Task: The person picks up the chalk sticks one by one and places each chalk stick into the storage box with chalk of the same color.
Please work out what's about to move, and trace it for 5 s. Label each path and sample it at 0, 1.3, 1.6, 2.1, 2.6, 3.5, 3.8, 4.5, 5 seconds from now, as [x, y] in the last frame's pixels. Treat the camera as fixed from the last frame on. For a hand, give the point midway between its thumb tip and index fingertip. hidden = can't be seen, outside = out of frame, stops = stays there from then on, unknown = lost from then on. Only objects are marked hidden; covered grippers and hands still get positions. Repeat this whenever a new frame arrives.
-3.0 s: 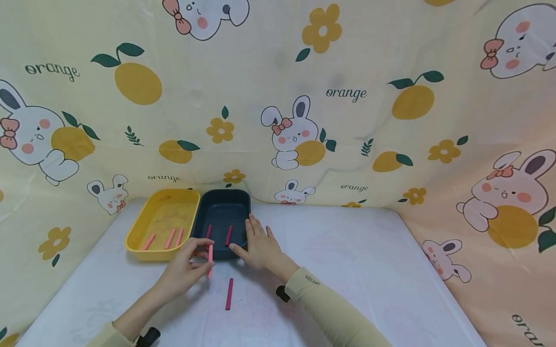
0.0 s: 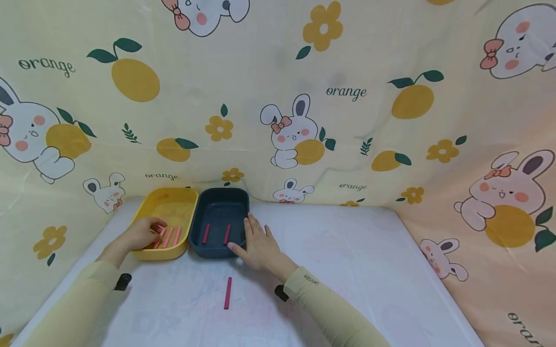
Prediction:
left hand: [169, 232] [174, 228] [179, 226] [190, 226] [203, 237] [232, 273] [237, 282] [240, 290] [239, 291]

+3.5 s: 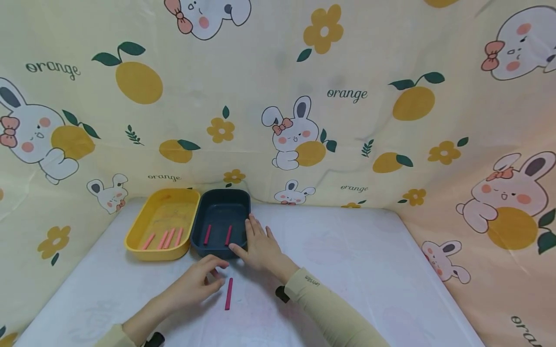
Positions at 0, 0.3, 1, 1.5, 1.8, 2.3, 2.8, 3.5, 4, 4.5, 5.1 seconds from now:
dark red chalk stick: [228, 294] [228, 294] [229, 293] [229, 293] [229, 294] [232, 293] [231, 285] [223, 255] [220, 235] [221, 228] [224, 229]
left hand: [233, 274] [238, 283] [241, 291] [240, 291] [241, 291] [243, 289] [242, 279] [231, 250] [227, 229] [228, 223] [231, 224]

